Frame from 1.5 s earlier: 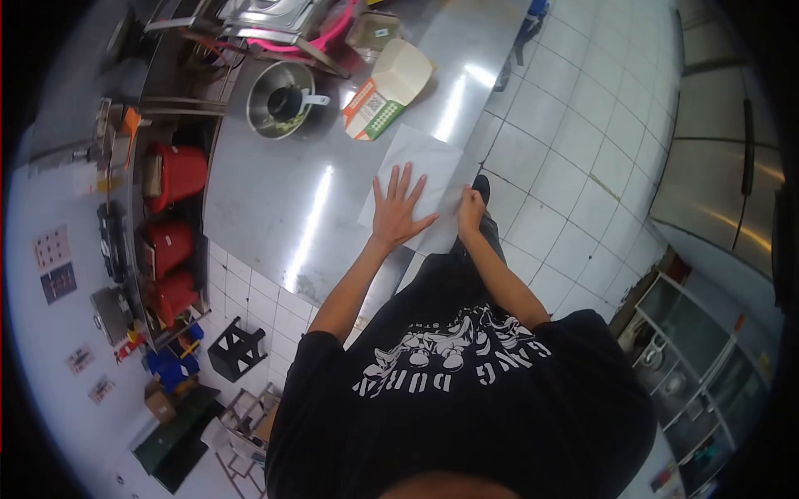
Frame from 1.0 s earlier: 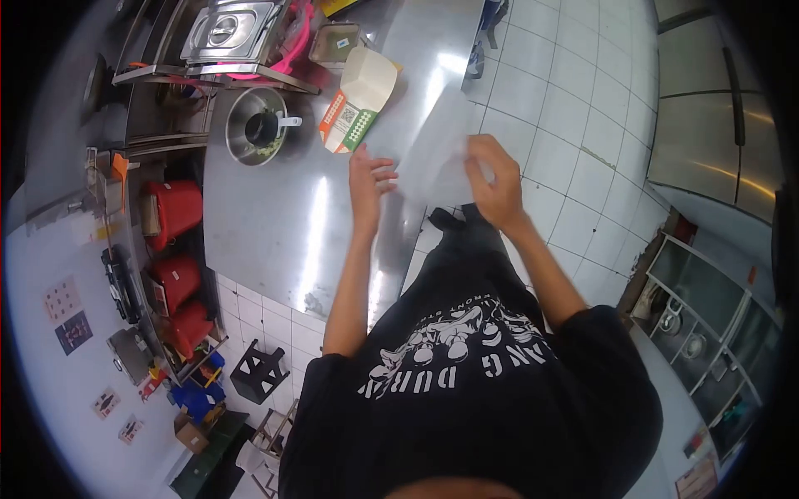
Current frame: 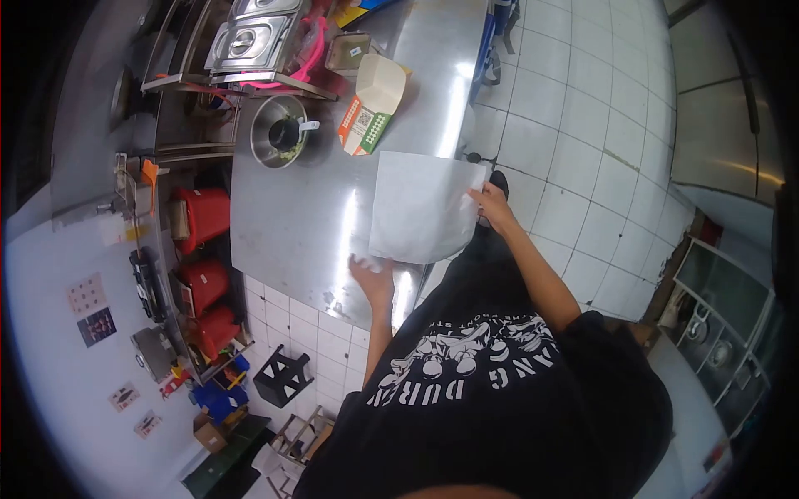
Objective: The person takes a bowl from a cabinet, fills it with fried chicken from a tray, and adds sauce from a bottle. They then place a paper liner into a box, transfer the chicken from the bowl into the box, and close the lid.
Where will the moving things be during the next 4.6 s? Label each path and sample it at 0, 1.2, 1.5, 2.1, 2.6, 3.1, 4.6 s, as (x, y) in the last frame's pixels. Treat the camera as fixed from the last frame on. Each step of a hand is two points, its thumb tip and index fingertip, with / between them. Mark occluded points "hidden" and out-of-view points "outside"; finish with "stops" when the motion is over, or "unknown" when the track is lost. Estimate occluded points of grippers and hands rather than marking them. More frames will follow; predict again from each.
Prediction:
white paper liner: (422, 206) (423, 217) (423, 219) (418, 225) (447, 261) (464, 268) (349, 117)
torn white paper piece: hidden hidden hidden hidden (412, 206) (418, 207) (356, 227)
left hand: (389, 255)/(357, 250) (463, 206)/(452, 168) (466, 210)/(451, 167) (453, 208)/(441, 180) (444, 217)/(432, 189) (443, 216)/(430, 189) (344, 138)/(327, 134)
right hand: (469, 189)/(470, 188) (459, 188)/(447, 190) (454, 199)/(440, 205) (451, 223)/(447, 235) (432, 241)/(427, 251) (480, 229)/(480, 246) (359, 92)/(344, 85)

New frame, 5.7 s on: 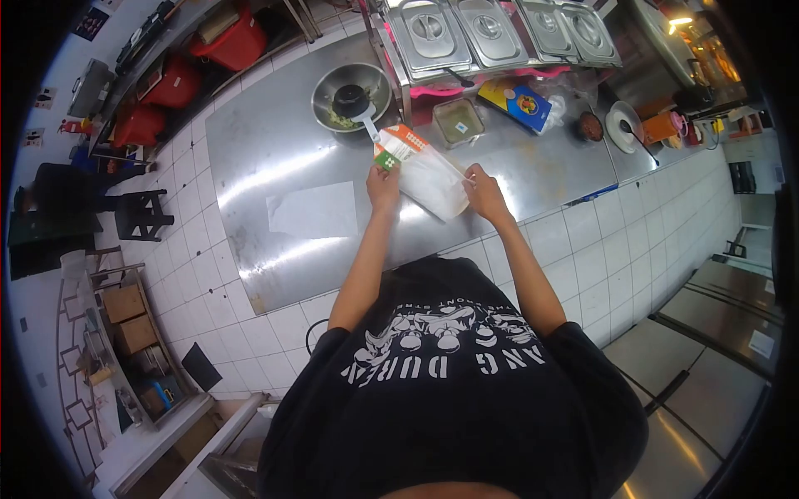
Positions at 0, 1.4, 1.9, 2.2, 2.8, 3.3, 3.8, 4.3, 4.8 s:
white paper liner: (434, 183) (425, 188) (421, 185) (425, 187) (438, 190) (471, 192) (515, 174) (498, 173) (501, 182)
orange, green and white takeaway box: (417, 163) (425, 164) (419, 162) (421, 164) (424, 169) (441, 184) (489, 172) (483, 173) (483, 183)
sauce-stained plastic glove: hidden hidden hidden hidden hidden (707, 159) (679, 132) (696, 130) (635, 118)
left hand: (395, 166)/(387, 166) (420, 197)/(419, 186) (431, 201)/(433, 181) (437, 202)/(435, 185) (434, 214)/(429, 206) (489, 213)/(483, 199) (529, 194)/(526, 179) (511, 178)/(491, 191) (514, 204)/(504, 199)
right hand: (466, 182)/(469, 176) (430, 198)/(427, 177) (438, 190)/(441, 183) (446, 203)/(445, 196) (442, 226)/(442, 194) (627, 211)/(623, 204) (678, 142)/(680, 139) (702, 139)/(699, 137) (658, 127)/(654, 122)

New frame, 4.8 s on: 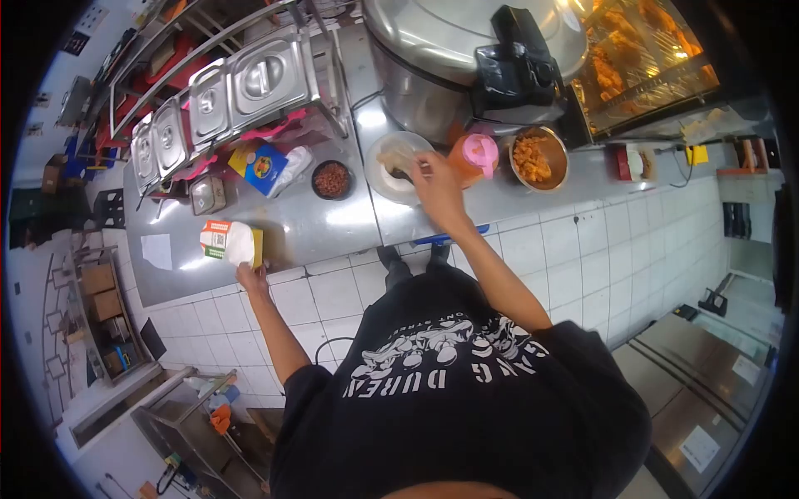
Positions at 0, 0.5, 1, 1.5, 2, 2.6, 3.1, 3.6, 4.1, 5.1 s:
white paper liner: (241, 243) (259, 269) (291, 232) (230, 262) (219, 251) (209, 257) (218, 256) (244, 253) (255, 252) (246, 263)
orange, green and white takeaway box: (231, 242) (238, 261) (262, 223) (196, 251) (194, 245) (183, 245) (189, 244) (218, 239) (230, 235) (223, 248)
steel mixing bowl: (538, 158) (537, 156) (539, 245) (203, 234) (185, 243) (174, 237) (169, 241) (213, 234) (217, 230) (278, 229)
fried chicken pieces: (532, 158) (530, 157) (531, 236) (196, 231) (189, 262) (195, 252) (212, 243) (238, 241) (251, 240) (239, 251)
left hand: (248, 263)/(247, 257) (257, 279)/(243, 275) (258, 246)/(261, 236) (200, 269)/(204, 253) (195, 258)/(205, 242) (184, 262)/(190, 243) (192, 259)/(201, 238) (220, 256)/(220, 236) (228, 248)/(237, 228) (223, 265)/(225, 245)
right hand: (416, 169)/(418, 160) (549, 182)/(544, 182) (575, 268)/(573, 247) (216, 237)/(192, 209) (205, 250)/(168, 243) (191, 240)/(157, 237) (194, 246)/(158, 246) (242, 243)/(209, 224) (247, 238)/(216, 236) (293, 239)/(294, 217)

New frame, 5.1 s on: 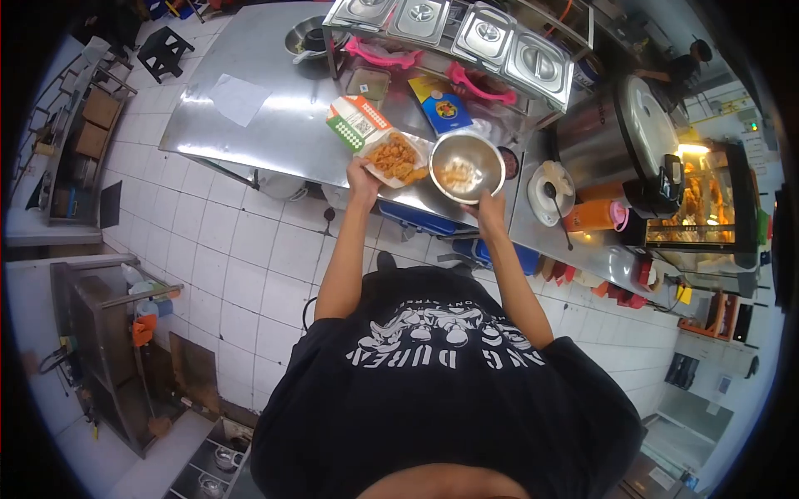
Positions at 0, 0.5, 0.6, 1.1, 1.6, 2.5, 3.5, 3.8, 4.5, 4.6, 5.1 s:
white paper liner: (391, 173) (373, 183) (371, 183) (369, 183) (368, 179) hidden hidden hidden hidden hidden hidden
orange, green and white takeaway box: (377, 142) (358, 150) (357, 150) (357, 145) (364, 142) (365, 166) (374, 171) (373, 172) (374, 164) stops
fried chicken pieces: (396, 157) (375, 166) (376, 164) (375, 162) (375, 160) (369, 176) hidden hidden hidden hidden hidden
left hand: (366, 157)/(373, 142) (350, 165)/(349, 154) (347, 161)/(343, 151) (350, 140)/(327, 140) (349, 138)/(328, 127) (334, 166)/(337, 150) (366, 175)/(363, 182) (367, 177)/(364, 183) (357, 172)/(361, 173) (357, 173)/(362, 174) (358, 183)/(352, 181)
right hand: (483, 185)/(487, 169) (420, 198)/(419, 195) (406, 188)/(406, 186) (390, 168)/(390, 160) (386, 176)/(388, 170) (399, 157)/(388, 142) (387, 168)/(386, 174) (386, 168)/(395, 173) (398, 161)/(393, 165) stops

